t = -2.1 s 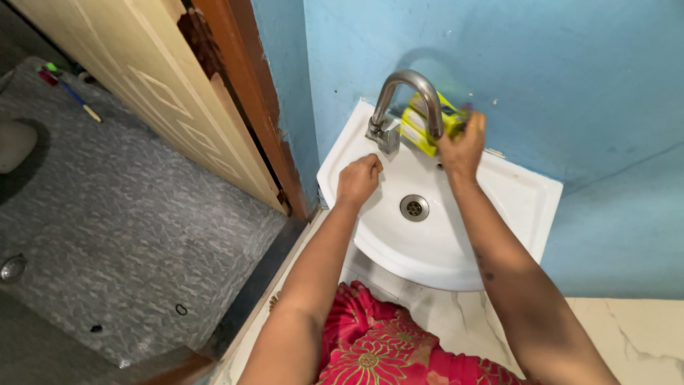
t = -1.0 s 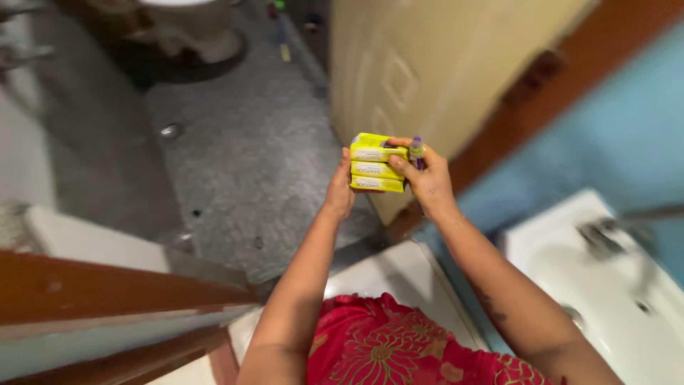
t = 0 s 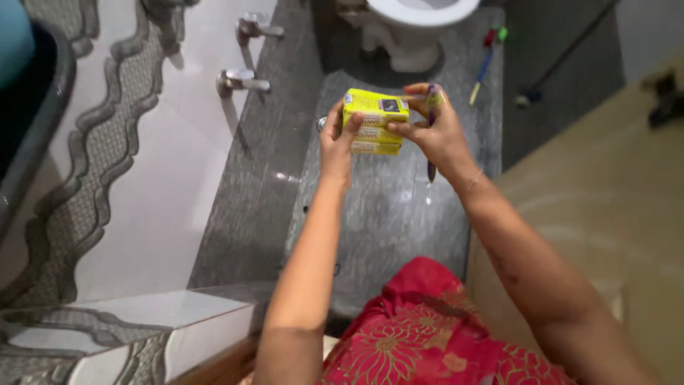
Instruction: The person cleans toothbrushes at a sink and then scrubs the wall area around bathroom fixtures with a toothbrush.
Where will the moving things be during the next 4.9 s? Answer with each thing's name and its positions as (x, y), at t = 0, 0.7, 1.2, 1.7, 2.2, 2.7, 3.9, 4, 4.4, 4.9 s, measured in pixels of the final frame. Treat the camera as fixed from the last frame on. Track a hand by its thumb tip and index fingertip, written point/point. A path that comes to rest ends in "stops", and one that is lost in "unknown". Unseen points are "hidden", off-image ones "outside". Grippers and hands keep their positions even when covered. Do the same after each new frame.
yellow-green soap multipack: (375, 121) (313, 5) outside outside (238, 9) (191, 98) outside stops
purple and green toothbrush: (432, 130) outside outside outside outside outside outside outside outside outside
light blue plastic mug: (11, 43) (11, 43) (11, 43) (11, 43) (11, 43) outside outside outside outside outside
left hand: (354, 119)/(351, 104) (315, 22)/outside outside outside outside/(215, 32) (228, 78)/(185, 149) outside outside outside outside
right hand: (394, 129)/(409, 100) (336, 14)/outside outside outside outside outside outside outside outside outside

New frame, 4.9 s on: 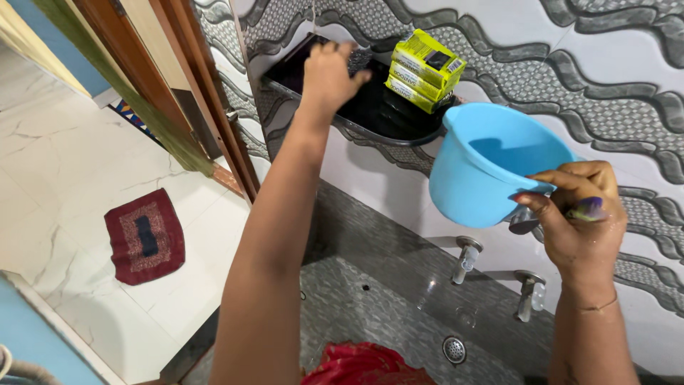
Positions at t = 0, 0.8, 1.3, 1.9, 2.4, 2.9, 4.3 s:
yellow-green soap multipack: (425, 70) (436, 62) (369, 31) (344, 36) (344, 36) (344, 36) hidden
purple and green toothbrush: (581, 212) (665, 222) (649, 227) (490, 113) (510, 115) (535, 201) (495, 276)
light blue plastic mug: (496, 164) (552, 157) (536, 168) (439, 77) (390, 106) stops
steel wool scrubber: (358, 58) (424, 65) (357, 45) (311, 96) (324, 170) (345, 71) (321, 73)
left hand: (363, 63)/(350, 43) (458, 69)/(415, 20) (384, 59)/(334, 8) (313, 82)/(312, 83) (321, 156)/(325, 155) (343, 85)/(323, 50) (459, 285)/(464, 269)
right hand: (520, 197)/(536, 183) (583, 193)/(603, 191) (576, 200)/(593, 189) (453, 108)/(465, 97) (476, 105)/(497, 84) (544, 178)/(561, 170) (504, 292)/(495, 272)

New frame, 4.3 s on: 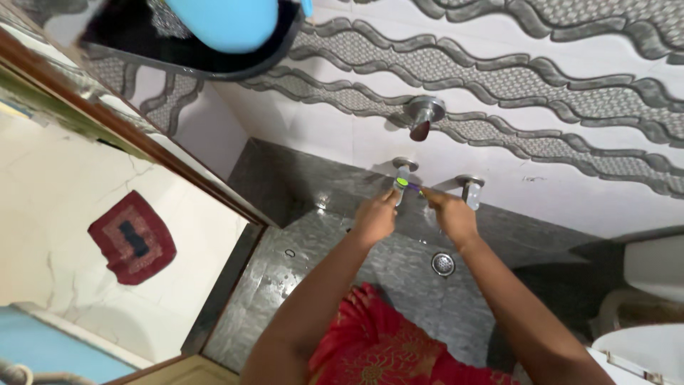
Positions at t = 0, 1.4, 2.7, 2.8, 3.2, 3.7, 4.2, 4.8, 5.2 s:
purple and green toothbrush: (424, 192) (433, 185) (423, 187) (414, 196) (421, 186) (425, 201) (391, 147) (247, 102) (266, 91)
left hand: (393, 210)/(395, 193) (395, 210)/(397, 188) (401, 192)/(397, 188) (401, 191)/(398, 187) (400, 187)/(398, 182) (397, 189)/(389, 184) (335, 152)/(334, 152) (221, 135)/(219, 122) (101, 138)/(172, 85)
right hand: (436, 205)/(423, 188) (436, 195)/(421, 182) (428, 199)/(418, 182) (421, 203)/(411, 189) (427, 199)/(418, 182) (431, 209)/(423, 195) (391, 159)/(389, 143) (255, 120)/(249, 101) (244, 111)/(243, 97)

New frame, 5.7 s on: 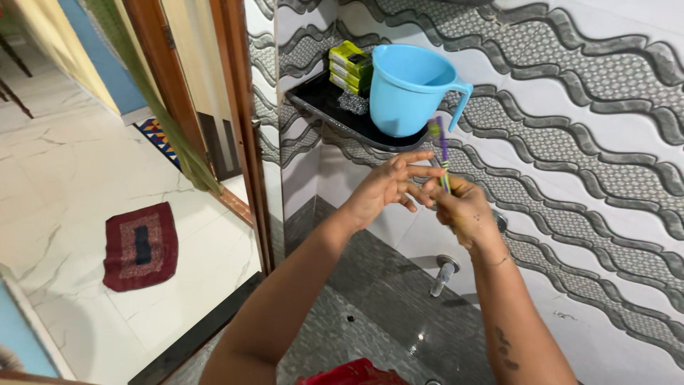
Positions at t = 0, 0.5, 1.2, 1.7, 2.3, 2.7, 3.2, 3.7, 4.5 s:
purple and green toothbrush: (445, 180) (499, 153) (514, 169) (550, 180) (451, 263) (502, 296) (513, 296) (509, 291) (507, 287)
brown pump bottle: outside outside outside outside (460, 215) (514, 254) (523, 264) (509, 258) (492, 247)
left hand: (397, 159)/(429, 153) (381, 129)/(391, 112) outside outside (460, 224)/(432, 166) (497, 264)/(484, 200) (502, 267)/(507, 217) (494, 261)/(498, 217) (482, 250)/(494, 213)
right hand: (433, 183)/(430, 190) (471, 157)/(479, 136) (486, 169)/(484, 154) (512, 172)/(510, 151) (416, 273)/(430, 245) (472, 299)/(481, 266) (525, 290)/(505, 272) (520, 285)/(499, 269) (518, 280)/(491, 262)

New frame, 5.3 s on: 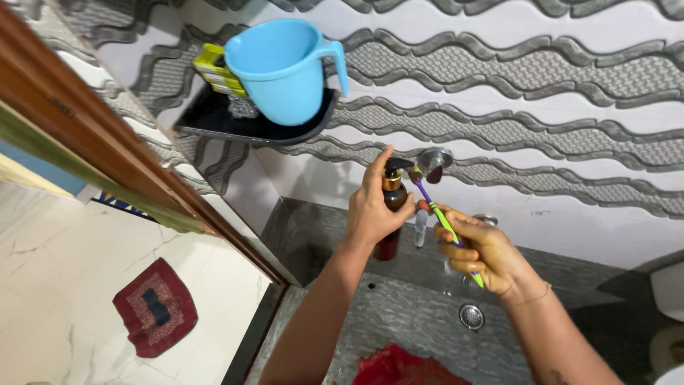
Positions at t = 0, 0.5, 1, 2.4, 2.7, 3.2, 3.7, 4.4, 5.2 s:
purple and green toothbrush: (445, 222) (442, 214) (439, 189) (440, 235) (440, 229) (450, 218) (451, 223) (442, 232) (438, 251)
brown pump bottle: (390, 212) (295, 97) outside hidden hidden hidden hidden hidden hidden
left hand: (412, 197)/(386, 150) (325, 61)/(226, 24) outside (418, 259)/(421, 234) (419, 267)/(421, 236) (416, 270)/(417, 241) (419, 265)/(418, 249) (414, 264)/(417, 257) (408, 267)/(423, 248)
right hand: (453, 217)/(426, 207) (450, 209)/(417, 197) (448, 187)/(416, 172) (444, 244)/(435, 230) (452, 238)/(438, 232) (461, 231)/(444, 215) (457, 232)/(447, 225) (445, 238)/(436, 228) (440, 264)/(434, 245)

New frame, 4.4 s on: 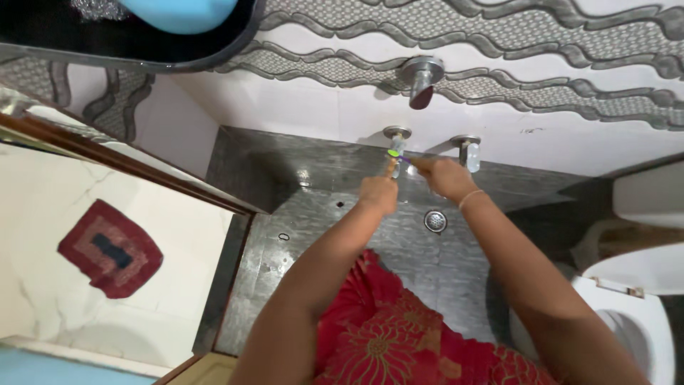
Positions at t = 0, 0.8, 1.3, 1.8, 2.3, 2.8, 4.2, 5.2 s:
purple and green toothbrush: (418, 164) (414, 185) (421, 186) (421, 174) (422, 172) (418, 161) (426, 168) (417, 164)
left hand: (387, 198)/(388, 189) (379, 201)/(395, 179) (382, 201)/(393, 176) (386, 207)/(392, 179) (376, 218)/(375, 196) (397, 175)/(386, 176) (392, 173)/(391, 172) (394, 185)/(386, 164)
right hand: (421, 170)/(412, 158) (415, 199)/(409, 179) (435, 199)/(417, 181) (430, 187)/(415, 170) (431, 180)/(415, 167) (433, 169)/(410, 155) (441, 178)/(420, 162) (428, 182)/(410, 158)

